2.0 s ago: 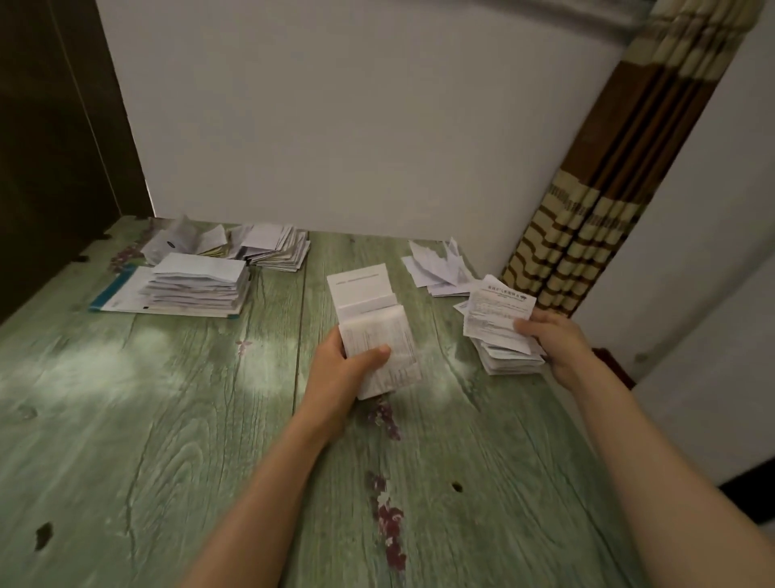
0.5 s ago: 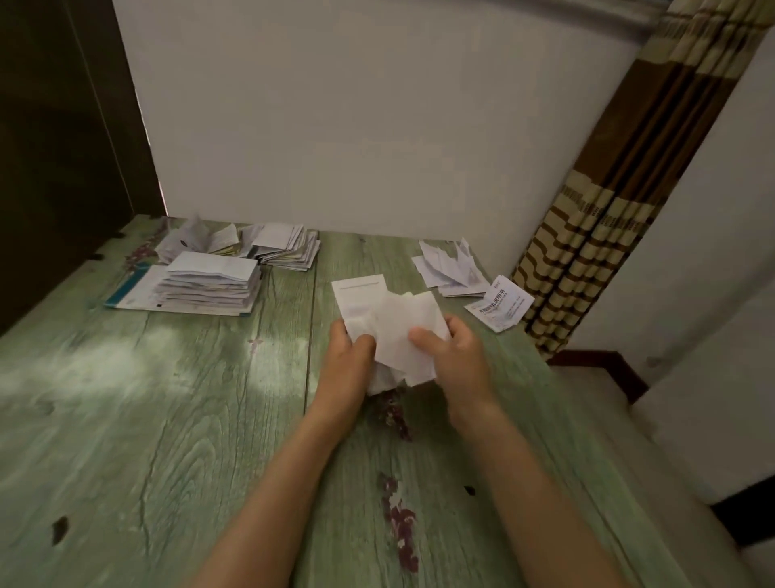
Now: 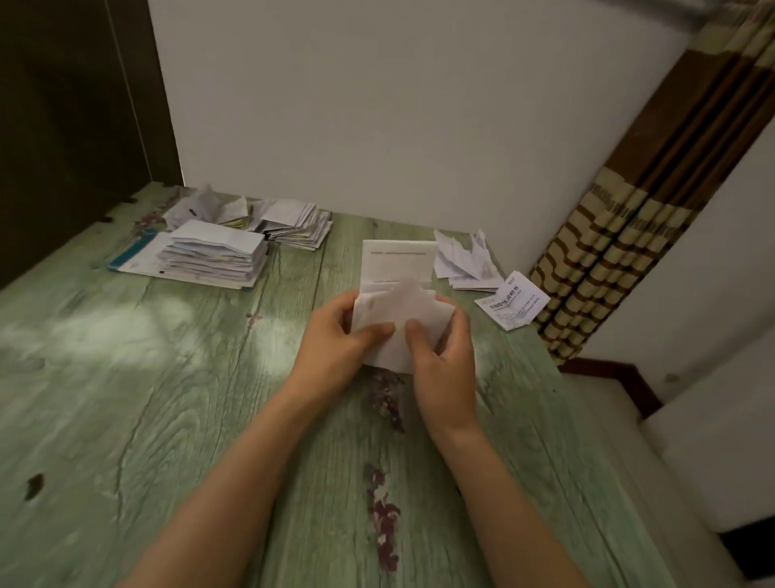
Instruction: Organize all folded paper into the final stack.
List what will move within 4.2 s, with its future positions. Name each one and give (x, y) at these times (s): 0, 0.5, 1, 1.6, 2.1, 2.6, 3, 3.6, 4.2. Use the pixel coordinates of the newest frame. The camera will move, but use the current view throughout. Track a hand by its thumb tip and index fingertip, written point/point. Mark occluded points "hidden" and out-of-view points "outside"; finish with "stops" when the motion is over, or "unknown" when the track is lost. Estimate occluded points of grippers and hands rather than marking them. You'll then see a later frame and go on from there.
stack of folded papers with a long white sheet: (397, 297) (395, 290) (388, 291) (404, 304) (371, 300) (369, 312) (380, 315) (363, 308) (353, 305)
small stack of folded printed receipts: (403, 323) (396, 322) (386, 318) (399, 327) (380, 318) (379, 327) (389, 329) hidden hidden
folded white slip with bold print: (513, 301) (513, 301) (513, 301) (513, 301) (513, 301) (513, 301) (506, 296) (370, 300) (345, 303)
left hand: (392, 322)/(387, 297) (410, 344)/(375, 284) (413, 344)/(370, 283) (395, 332)/(397, 304) (401, 330)/(393, 311) (367, 307)/(378, 296) (380, 309)/(389, 301) (387, 315)/(394, 301) (361, 303)/(372, 296)
right hand: (409, 315)/(426, 294) (387, 328)/(410, 296) (383, 318)/(414, 283) (385, 324)/(405, 304) (407, 310)/(401, 333) (471, 305)/(459, 319) (514, 321)/(515, 302) (421, 290)/(420, 283) (389, 306)/(369, 304)

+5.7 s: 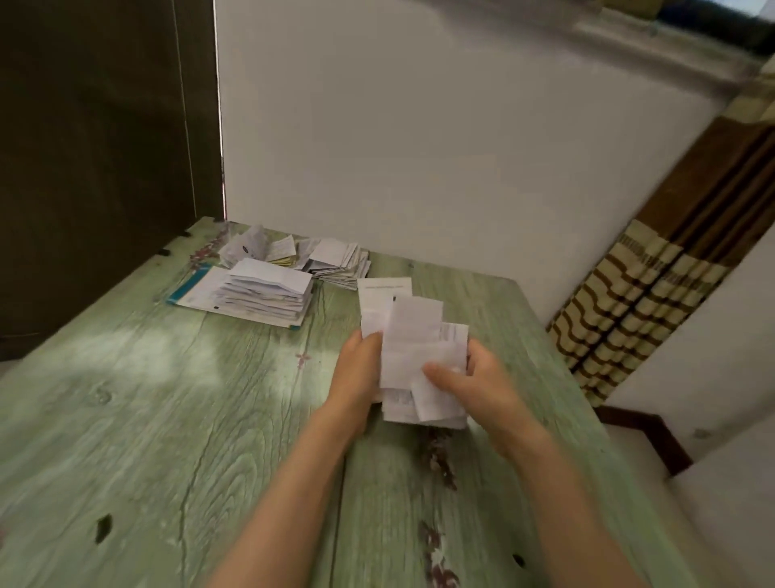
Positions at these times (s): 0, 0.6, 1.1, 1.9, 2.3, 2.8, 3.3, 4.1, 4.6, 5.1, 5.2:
stack of folded papers with a long white sheet: (380, 321) (385, 322) (427, 345) (432, 332) (417, 338) (410, 336) (413, 484) outside stops
loose bunch of folded white papers: (424, 361) (423, 363) (425, 351) (427, 348) (419, 345) (412, 347) (429, 484) hidden hidden outside outside
left hand: (391, 332)/(407, 327) (390, 320)/(395, 318) (441, 335)/(441, 331) (431, 366)/(401, 310) (436, 355)/(410, 329) (411, 339)/(400, 324) (370, 444)/(337, 378) outside/(423, 526) (483, 543)/(454, 447) (455, 489)/(466, 464) (440, 508)/(456, 461)
right hand: (423, 363)/(430, 336) (438, 362)/(445, 346) (430, 340)/(446, 325) (420, 353)/(438, 319) (432, 346)/(433, 337) (415, 354)/(433, 340) (430, 469)/(435, 439) (426, 517)/(427, 446) (396, 552)/(418, 452) (406, 544)/(443, 447) (415, 548)/(441, 447)

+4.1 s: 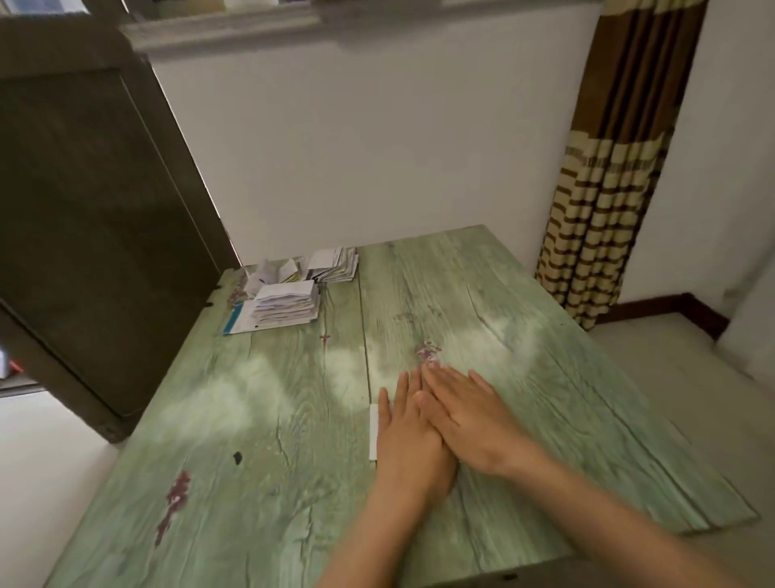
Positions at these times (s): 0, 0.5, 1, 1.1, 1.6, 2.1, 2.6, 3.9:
stack of folded papers with a long white sheet: (406, 430) (406, 430) (406, 430) (406, 430) (406, 430) (413, 447) (387, 415) (360, 302)
loose bunch of folded white papers: hidden hidden (423, 441) (423, 441) (423, 441) (427, 449) (401, 405) (358, 293)
left hand: (455, 444)/(437, 414) (440, 385)/(426, 348) (430, 370)/(444, 359) (426, 386)/(436, 360) (429, 427)/(426, 387) (426, 437)/(421, 415) (392, 418)/(399, 402) (341, 312)/(333, 302)
right hand: (413, 389)/(418, 359) (409, 421)/(413, 365) (409, 411)/(428, 356) (414, 410)/(427, 356) (425, 398)/(426, 358) (431, 416)/(433, 406) (404, 369)/(423, 348) (375, 302)/(380, 296)

